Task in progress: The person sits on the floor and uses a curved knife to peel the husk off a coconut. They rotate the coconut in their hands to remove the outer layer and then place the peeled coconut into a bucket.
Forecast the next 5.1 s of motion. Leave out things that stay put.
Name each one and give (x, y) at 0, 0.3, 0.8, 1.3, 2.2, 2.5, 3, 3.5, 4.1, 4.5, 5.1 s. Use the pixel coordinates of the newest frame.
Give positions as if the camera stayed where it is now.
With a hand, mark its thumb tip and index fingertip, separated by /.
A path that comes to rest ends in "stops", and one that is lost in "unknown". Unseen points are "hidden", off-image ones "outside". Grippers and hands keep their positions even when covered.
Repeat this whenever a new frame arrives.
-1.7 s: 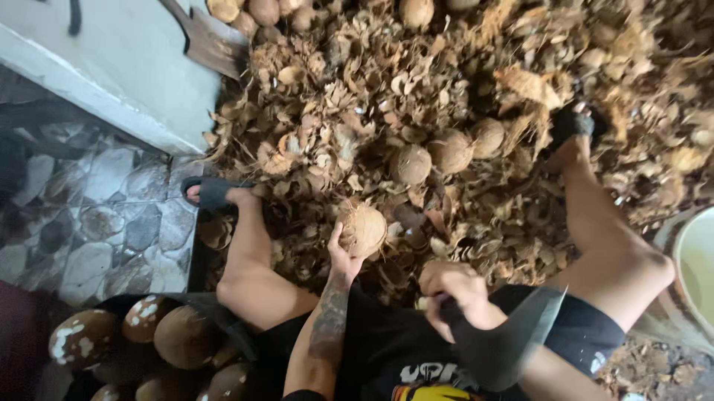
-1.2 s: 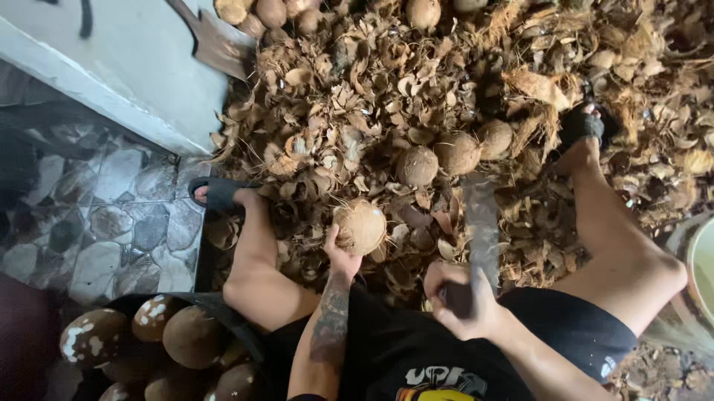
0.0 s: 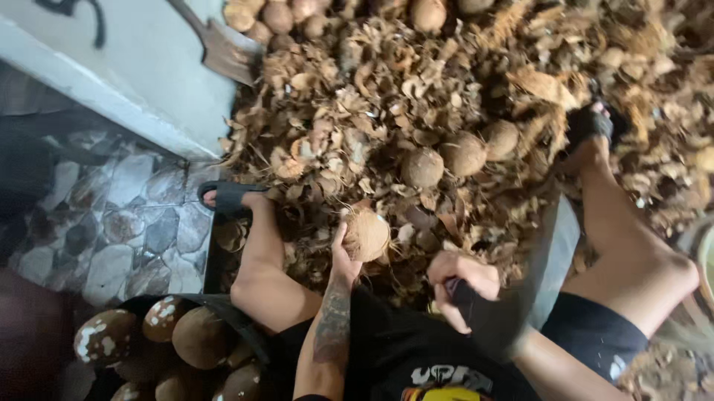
curved knife: (530, 292) (423, 265) (419, 269) (430, 263) (417, 238) (517, 332) (481, 245) (426, 235) (411, 243) (407, 259) (445, 342)
left hand: (344, 226)/(359, 218) (345, 228)/(364, 218) (332, 232)/(361, 219) (348, 227)/(361, 220) (339, 231)/(358, 218) (358, 229)/(365, 224) (350, 232)/(367, 226) (338, 232)/(361, 226) (357, 215)/(374, 215) (347, 233)/(367, 222) (355, 229)/(368, 227)
right hand: (435, 284)/(433, 289) (427, 306)/(441, 319) (428, 309)/(445, 322) (427, 299)/(439, 309) (434, 297)/(437, 286) (437, 297)/(430, 297) (439, 292)/(441, 298) (436, 295)/(441, 300) (430, 309)/(432, 311) stops

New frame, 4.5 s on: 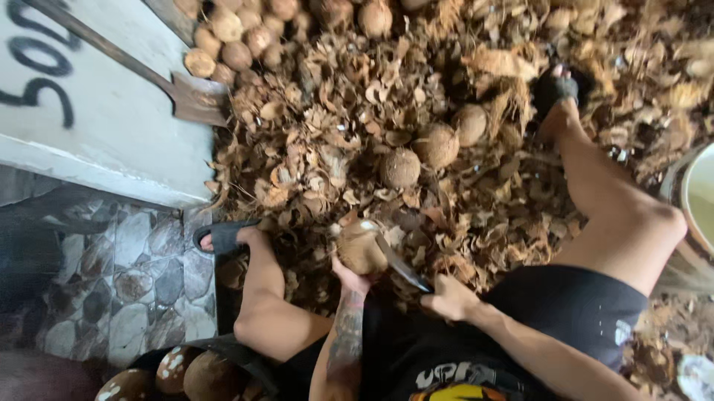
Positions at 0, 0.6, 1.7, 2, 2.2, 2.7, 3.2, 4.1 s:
curved knife: (396, 261) (443, 336) (411, 237) (416, 264) (393, 236) (390, 254) (400, 263) (411, 241)
left hand: (338, 247)/(357, 232) (345, 242)/(358, 236) (330, 246)/(342, 233) (328, 246)/(349, 227) (331, 247)/(354, 232) (327, 250)/(347, 228) (323, 246)/(342, 227) (331, 243)/(350, 230)
right hand: (422, 304)/(428, 309) (419, 307)/(422, 308) (432, 291)/(434, 293) (437, 302)/(445, 311) (427, 293)/(436, 287) (429, 308)/(434, 309) (421, 303)/(426, 308) (439, 297)/(448, 308)

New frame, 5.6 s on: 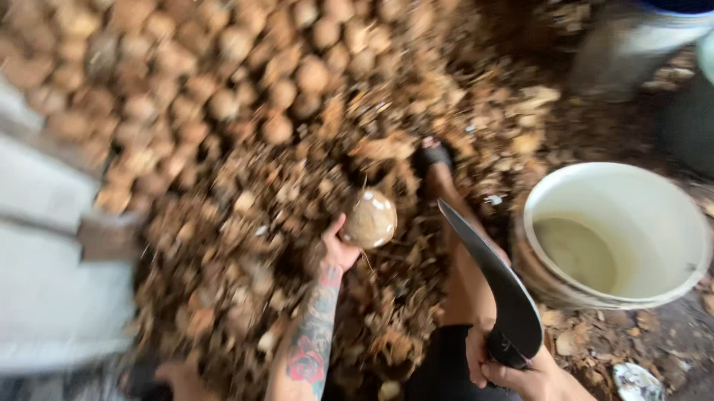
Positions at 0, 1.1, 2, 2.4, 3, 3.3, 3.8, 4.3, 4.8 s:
brown coconut: (369, 218) (556, 189) (544, 194) (543, 195) (539, 194) stops
curved knife: (504, 287) (608, 268) (597, 266) (596, 268) (611, 259) (610, 251) (602, 256) stops
left hand: (344, 220)/(358, 209) (558, 214)/(561, 163) (542, 217)/(545, 167) (541, 217)/(544, 166) (539, 215)/(539, 164) (539, 212)/(537, 163) (539, 219)/(547, 170) stops
right hand: (481, 370)/(484, 361) (584, 319)/(590, 333) (588, 317)/(590, 314) (588, 316)/(589, 313) (610, 296)/(609, 275) (608, 273)/(609, 273) (599, 277)/(594, 283) stops

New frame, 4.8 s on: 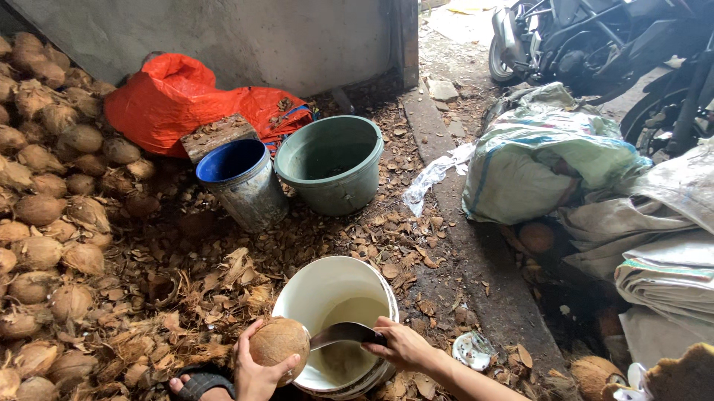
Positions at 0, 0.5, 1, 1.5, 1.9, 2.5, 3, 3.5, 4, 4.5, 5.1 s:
brown coconut: (279, 349) (281, 347) (283, 345) (286, 345) (287, 344) (292, 343) stops
curved knife: (354, 332) (355, 331) (355, 330) (358, 329) (359, 328) (361, 333) (365, 337) (366, 341) (368, 345) stops
left hand: (295, 363)/(261, 326) (295, 362)/(262, 325) (300, 361)/(266, 325) (301, 359)/(269, 323) (303, 361)/(273, 324) (306, 360)/(278, 322) (310, 360)/(280, 320) (310, 360)/(283, 321) (313, 363)/(287, 321) (312, 367)/(288, 322) (310, 367)/(287, 324)
right hand: (365, 351)/(375, 353) (364, 351)/(377, 354) (366, 349)/(382, 354) (371, 348)/(383, 352) (373, 350)/(380, 351) (373, 357)/(377, 357) (377, 363)/(377, 357) (377, 368)/(380, 365) (381, 375)/(380, 358) (382, 375)/(385, 379) (382, 381)/(378, 372)

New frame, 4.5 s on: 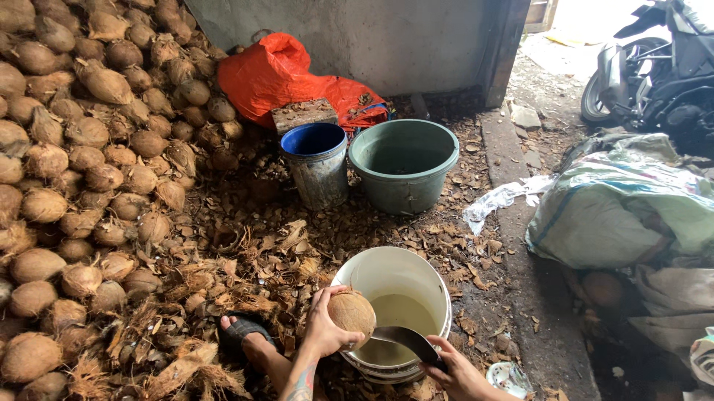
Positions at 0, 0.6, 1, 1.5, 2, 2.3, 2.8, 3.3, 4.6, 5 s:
brown coconut: (349, 319) (349, 318) (347, 316) (346, 319) (334, 317) (270, 331) outside outside outside outside
curved knife: (413, 342) (410, 344) (409, 344) (407, 344) (397, 332) (377, 307) outside outside outside outside
left hand: (358, 342)/(344, 295) (357, 342)/(344, 297) (356, 339)/(338, 294) (355, 339)/(337, 295) (340, 325)/(324, 293) (238, 344)/(248, 328) outside outside outside outside
right hand: (421, 373)/(422, 377) (418, 378)/(415, 370) (412, 378)/(413, 376) (412, 377)/(413, 376) (406, 365)/(411, 374) (380, 346)/(395, 375) outside outside outside outside

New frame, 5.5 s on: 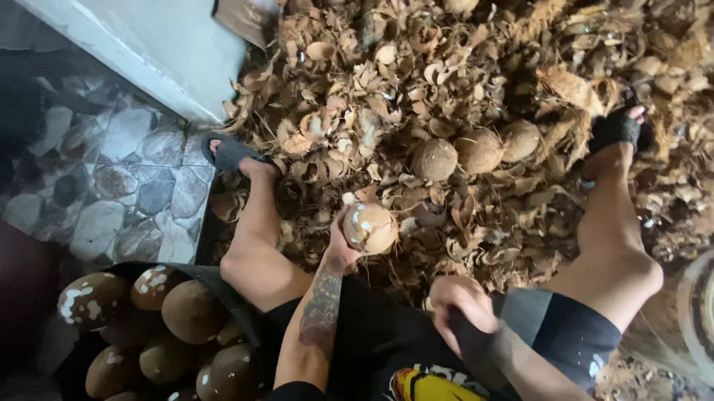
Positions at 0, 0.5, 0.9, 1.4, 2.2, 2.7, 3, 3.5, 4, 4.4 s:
brown coconut: (369, 228) (371, 222) (370, 225) (370, 226) (380, 224) (372, 232) (372, 227) (369, 231) (358, 217) (371, 227)
curved knife: (502, 334) (452, 236) (434, 265) (413, 267) (430, 241) (429, 262) (540, 313) (463, 239) (430, 230) (416, 258)
left hand: (347, 210)/(370, 211) (340, 211)/(367, 207) (350, 205)/(371, 215) (356, 209)/(371, 217) (351, 218)/(376, 213) (341, 215)/(367, 211) (346, 212)/(376, 212) (340, 210)/(369, 209) (319, 223)/(350, 202) (341, 214)/(362, 213)
right hand: (437, 306)/(436, 310) (434, 293)/(442, 295) (432, 302)/(442, 293) (439, 302)/(439, 308) (436, 303)/(440, 296) (430, 306)/(436, 313) (447, 324)/(456, 322) (446, 295)/(449, 298) (439, 295)/(446, 313) (424, 313)/(431, 319)

